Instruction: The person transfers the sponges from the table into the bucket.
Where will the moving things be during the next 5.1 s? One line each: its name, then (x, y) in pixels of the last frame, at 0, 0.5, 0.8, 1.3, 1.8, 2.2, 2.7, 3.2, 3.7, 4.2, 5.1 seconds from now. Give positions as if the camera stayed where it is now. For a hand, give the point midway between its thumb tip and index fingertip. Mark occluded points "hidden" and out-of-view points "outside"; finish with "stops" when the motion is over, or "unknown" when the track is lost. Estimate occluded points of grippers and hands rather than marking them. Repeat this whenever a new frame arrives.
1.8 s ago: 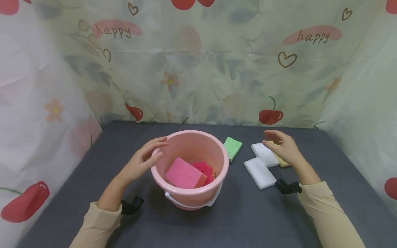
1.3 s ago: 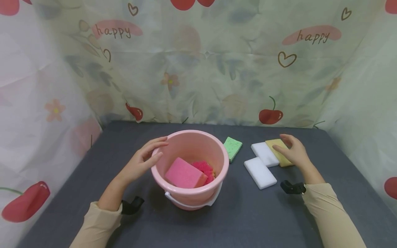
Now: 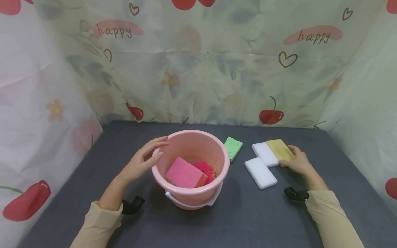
yellow sponge: (282, 152) (283, 151) (283, 150) (284, 146) (283, 144) (280, 142) (277, 139) (273, 136) (271, 135) (268, 133) (258, 131)
right hand: (281, 153) (283, 151) (284, 150) (285, 146) (284, 144) (282, 142) (279, 140) (275, 137) (274, 136) (271, 134) (262, 134)

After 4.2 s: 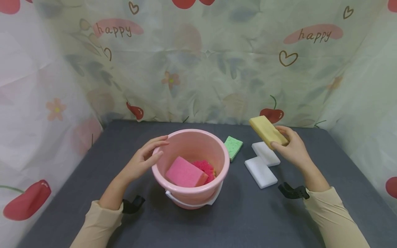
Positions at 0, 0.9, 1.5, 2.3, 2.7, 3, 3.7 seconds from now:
yellow sponge: (269, 132) (259, 131) (252, 130) (243, 131) (240, 131) (237, 133) (229, 137)
right hand: (271, 133) (262, 133) (256, 134) (249, 136) (247, 137) (244, 138) (236, 143)

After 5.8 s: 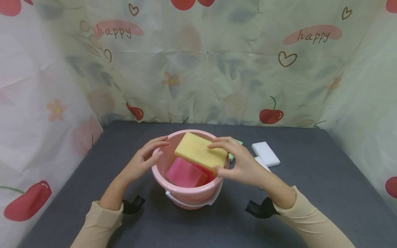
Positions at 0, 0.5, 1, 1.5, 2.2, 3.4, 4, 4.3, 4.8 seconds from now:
yellow sponge: (202, 152) (196, 155) (193, 158) (190, 162) (188, 164) (184, 167) (187, 172) stops
right hand: (212, 157) (206, 160) (203, 163) (201, 166) (198, 168) (194, 170) (193, 170) (193, 170) (194, 167)

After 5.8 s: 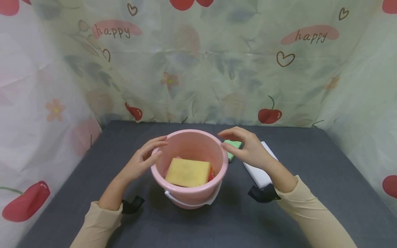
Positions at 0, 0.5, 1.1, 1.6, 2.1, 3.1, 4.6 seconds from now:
right hand: (220, 141) (230, 133) (235, 131) (236, 133) (237, 138) (237, 141) (241, 137)

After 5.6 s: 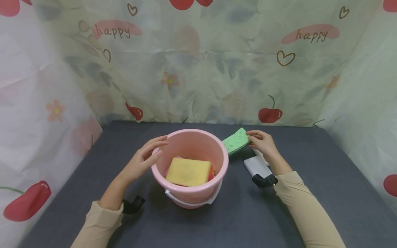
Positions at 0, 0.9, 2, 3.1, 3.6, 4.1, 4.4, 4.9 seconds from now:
green sponge: (235, 142) (236, 135) (237, 130) (238, 124) (235, 121) (229, 122) (224, 124) (217, 128)
right hand: (246, 134) (249, 130) (250, 127) (252, 122) (251, 120) (245, 122) (241, 124) (234, 127)

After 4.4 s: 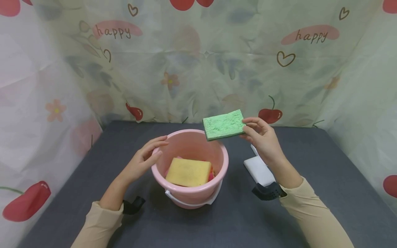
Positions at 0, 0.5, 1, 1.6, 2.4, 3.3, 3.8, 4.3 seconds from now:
green sponge: (225, 125) (217, 128) (213, 131) (208, 134) (201, 137) (198, 138) (193, 140) (192, 142)
right hand: (241, 124) (234, 127) (230, 130) (225, 133) (216, 138) (210, 140) (206, 141) (203, 145)

